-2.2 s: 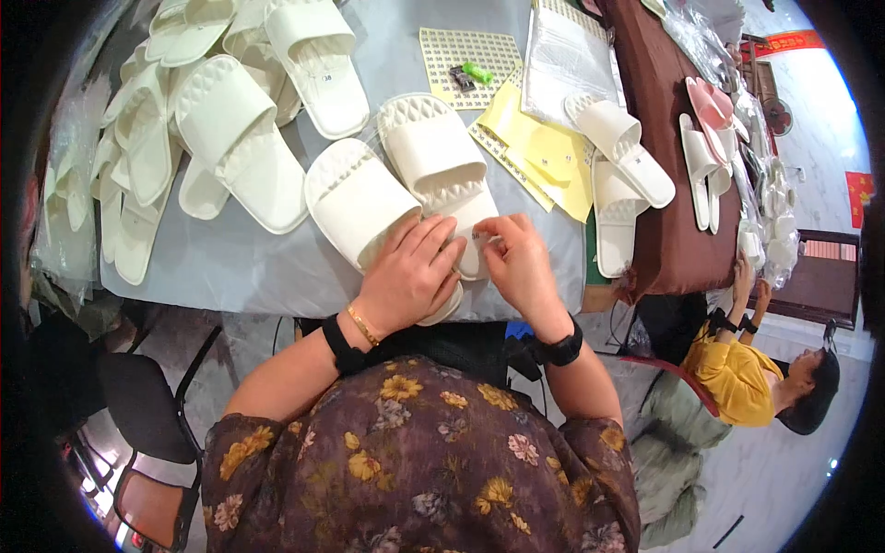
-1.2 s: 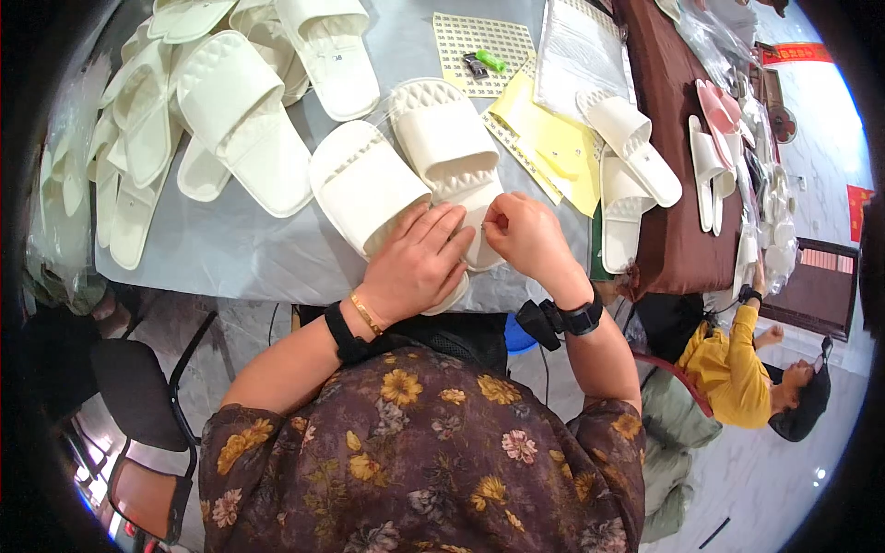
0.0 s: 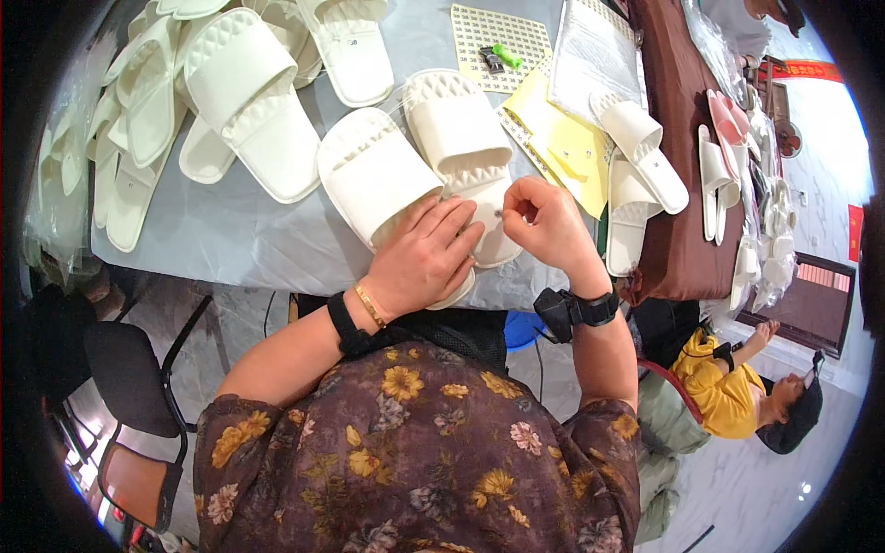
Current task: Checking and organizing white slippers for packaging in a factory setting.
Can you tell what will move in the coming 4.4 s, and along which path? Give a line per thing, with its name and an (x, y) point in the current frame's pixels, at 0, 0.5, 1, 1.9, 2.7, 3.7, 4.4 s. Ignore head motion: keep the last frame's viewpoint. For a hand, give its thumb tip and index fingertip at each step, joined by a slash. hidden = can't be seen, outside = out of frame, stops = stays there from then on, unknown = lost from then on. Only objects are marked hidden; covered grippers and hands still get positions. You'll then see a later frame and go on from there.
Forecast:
white slide slipper: (384, 196) (384, 196) (384, 196) (384, 196) (384, 196) (387, 169) (384, 173)
white slide slipper: (462, 156) (462, 156) (462, 156) (462, 156) (462, 156) (478, 159) (475, 191)
left hand: (465, 260)/(481, 226) (465, 260)/(479, 226) (466, 260)/(479, 225) (463, 257)/(476, 222) (472, 226)/(457, 169) (459, 226)/(437, 161) (456, 222)/(447, 178)
right hand: (504, 216)/(508, 213) (496, 200)/(499, 197) (497, 202)/(497, 196) (490, 191)/(504, 185) (511, 201)/(513, 201) (504, 163)/(512, 172) (504, 205)/(508, 215)

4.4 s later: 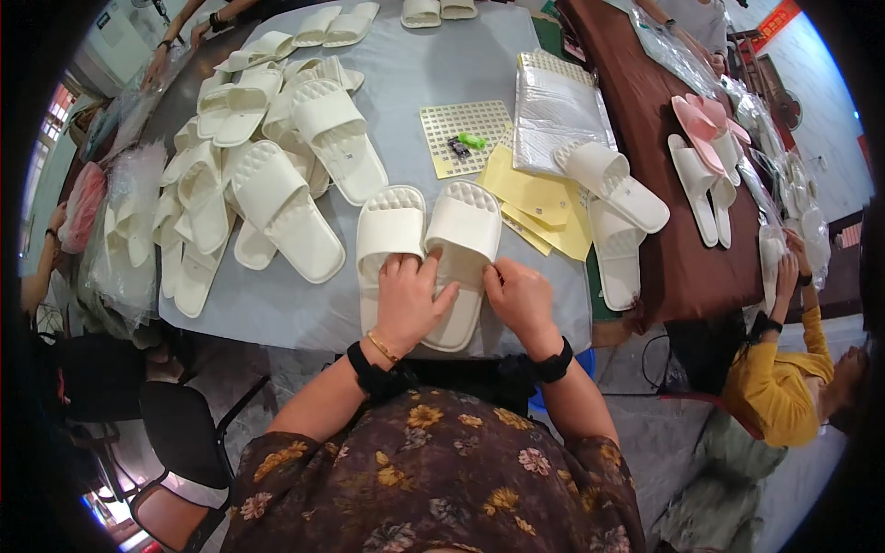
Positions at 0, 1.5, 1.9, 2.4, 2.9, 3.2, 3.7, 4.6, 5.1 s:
white slide slipper: hidden hidden hidden hidden hidden hidden (736, 234) (744, 209) (756, 220)
small size sticker: hidden (525, 276) (493, 283) (479, 285) (455, 273) hidden hidden hidden hidden
left hand: (451, 287)/(437, 252) (312, 186)/(304, 156) (480, 290)/(485, 267) (467, 293)/(468, 285) (451, 279)/(458, 276) (446, 287)/(452, 270) (404, 311)/(406, 281) (420, 316)/(418, 287) (421, 311)/(420, 282)
right hand: (491, 266)/(499, 275) (567, 245)/(547, 249) (539, 249)/(515, 255) (521, 256)/(500, 262) (463, 278)/(466, 275) (543, 252)/(554, 238) (720, 207)/(756, 201) (734, 231)/(750, 221) (759, 231)/(789, 228)

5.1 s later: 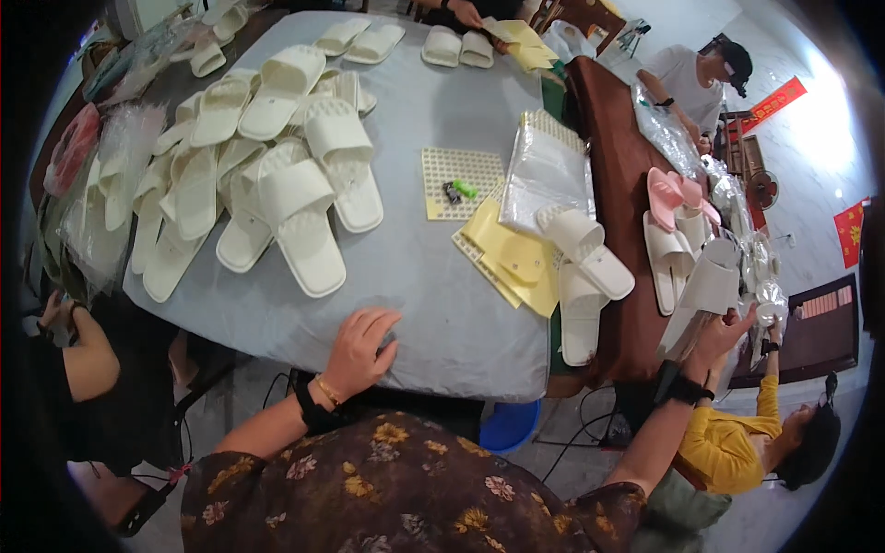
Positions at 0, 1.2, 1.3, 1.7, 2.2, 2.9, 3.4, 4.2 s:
white slide slipper: (700, 297) (377, 301) stops
white slide slipper: (714, 293) (446, 300) stops
left hand: (391, 345)/(395, 317) (401, 359)/(413, 341) (415, 367)/(430, 353) (426, 368)/(436, 353) (424, 369)/(437, 353) (441, 349)/(438, 347) (442, 355)/(446, 345) (435, 361)/(440, 346)
right hand: (715, 304)/(745, 302) (462, 348)/(461, 348) (460, 347)/(460, 348) (450, 345)/(460, 346) (465, 340)/(472, 336) (455, 353)/(459, 340) (464, 342)/(478, 322) (457, 342)/(461, 315)

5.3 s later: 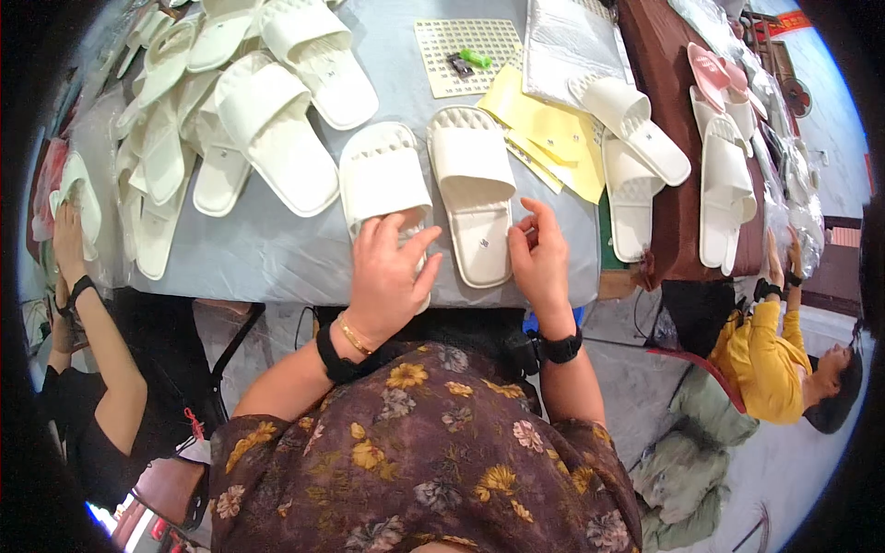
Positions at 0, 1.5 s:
white slide slipper: (386, 200) (111, 146)
left hand: (438, 260)/(437, 231) (346, 158)/(362, 114)
right hand: (516, 229)/(524, 202) (651, 225)/(656, 215)

